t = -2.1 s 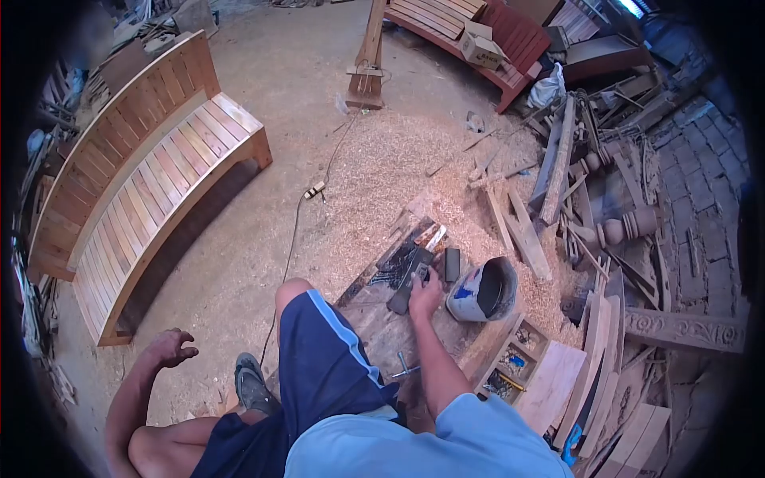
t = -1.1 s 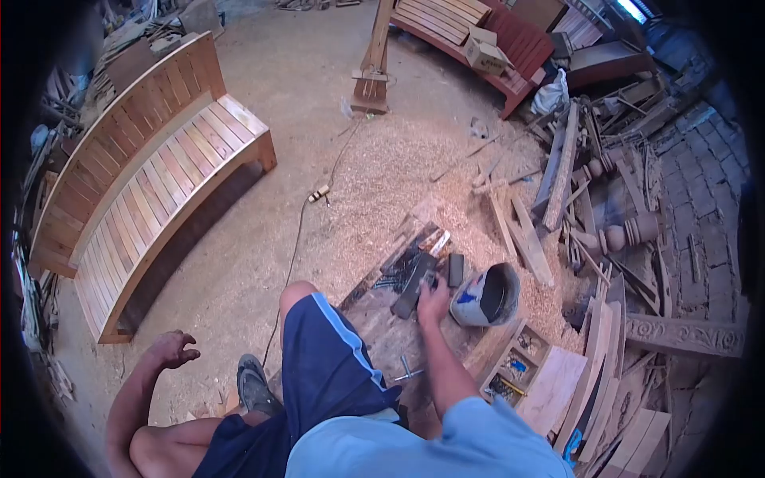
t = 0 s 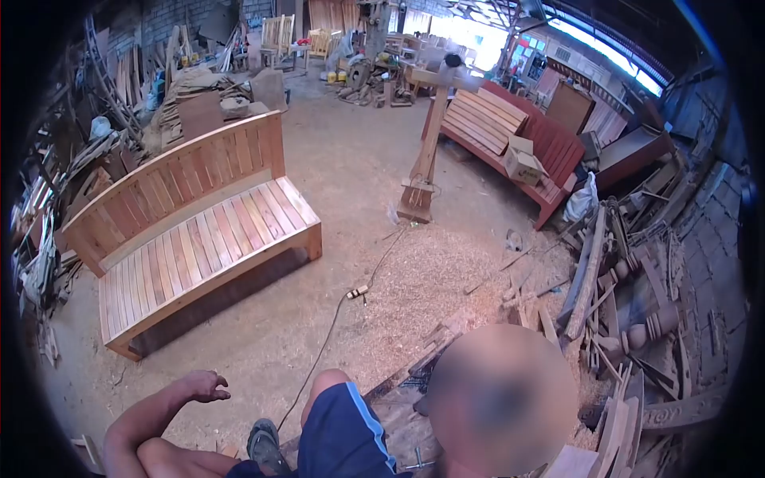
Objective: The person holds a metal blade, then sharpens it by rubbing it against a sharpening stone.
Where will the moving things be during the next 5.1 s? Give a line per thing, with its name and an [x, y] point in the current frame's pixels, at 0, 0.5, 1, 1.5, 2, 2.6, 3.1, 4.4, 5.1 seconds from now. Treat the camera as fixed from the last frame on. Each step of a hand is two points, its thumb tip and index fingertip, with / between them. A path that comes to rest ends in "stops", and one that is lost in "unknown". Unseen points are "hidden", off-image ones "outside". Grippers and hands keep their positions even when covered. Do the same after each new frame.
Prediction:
flat metal plane blade: hidden hidden [452, 385] [442, 404] [528, 395] [518, 398] [511, 400] [460, 378] [458, 380]
right hand: [449, 378]/[463, 372] [455, 373]/[470, 368] [449, 380]/[466, 374] [437, 409]/[452, 402] [518, 401]/[527, 389] [489, 419]/[489, 409] [508, 399]/[508, 396] [465, 370]/[466, 370] [458, 375]/[461, 372]

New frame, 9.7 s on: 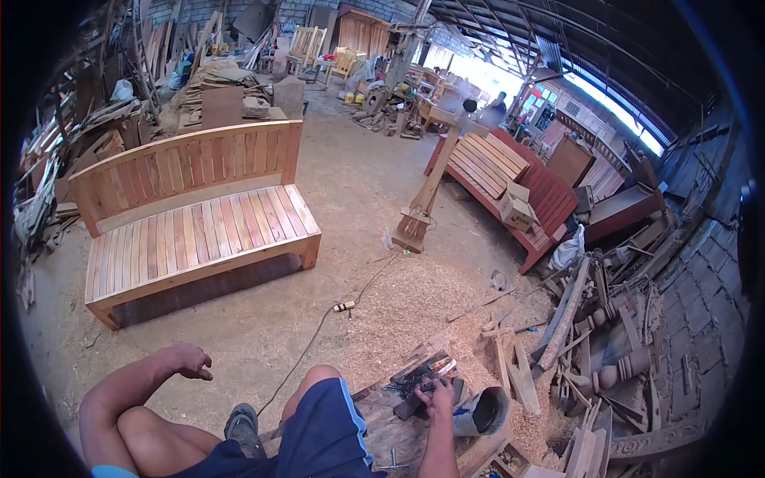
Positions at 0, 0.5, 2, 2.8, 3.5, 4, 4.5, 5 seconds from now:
flat metal plane blade: [428, 386] [435, 383] [458, 396] [449, 383] [432, 390] [440, 377] [435, 380] [429, 382]
left hand: [212, 381]/[208, 366] [213, 379]/[209, 366] [244, 381]/[241, 363] [243, 382]/[242, 366] [222, 375]/[218, 363] [208, 350]/[203, 338] [200, 288]/[216, 284] [299, 427]/[309, 404]
right hand: [435, 378]/[433, 376] [442, 376]/[445, 372] [463, 390]/[460, 386] [443, 388]/[463, 376] [430, 392]/[446, 381] [435, 384]/[449, 372] [431, 385]/[446, 372] [431, 385]/[443, 371]

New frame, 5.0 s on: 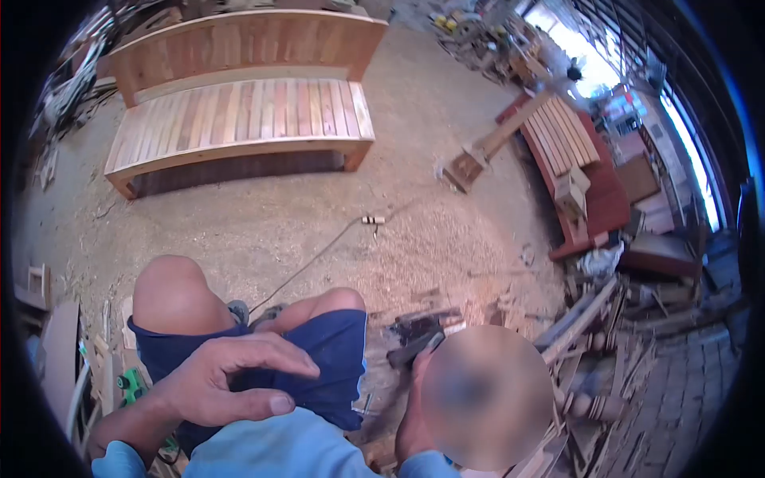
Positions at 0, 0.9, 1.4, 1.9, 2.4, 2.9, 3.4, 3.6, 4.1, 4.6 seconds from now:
left hand: [286, 418]/[307, 381] [238, 416]/[290, 375] [243, 343]/[264, 288] [245, 333]/[262, 277] [244, 325]/[254, 272] [251, 340]/[261, 285] [239, 323]/[250, 270] [244, 331]/[254, 278] [243, 317]/[254, 264] [242, 331]/[250, 279]

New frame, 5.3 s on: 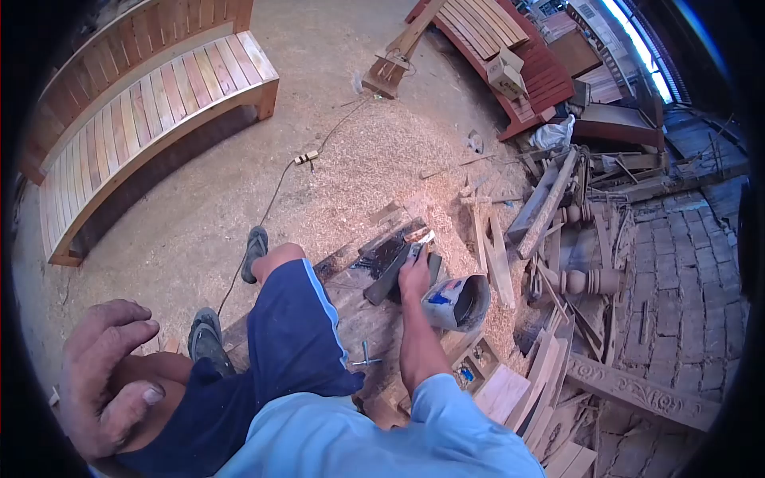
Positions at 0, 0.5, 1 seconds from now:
flat metal plane blade: [415, 252] [402, 270] [408, 265]

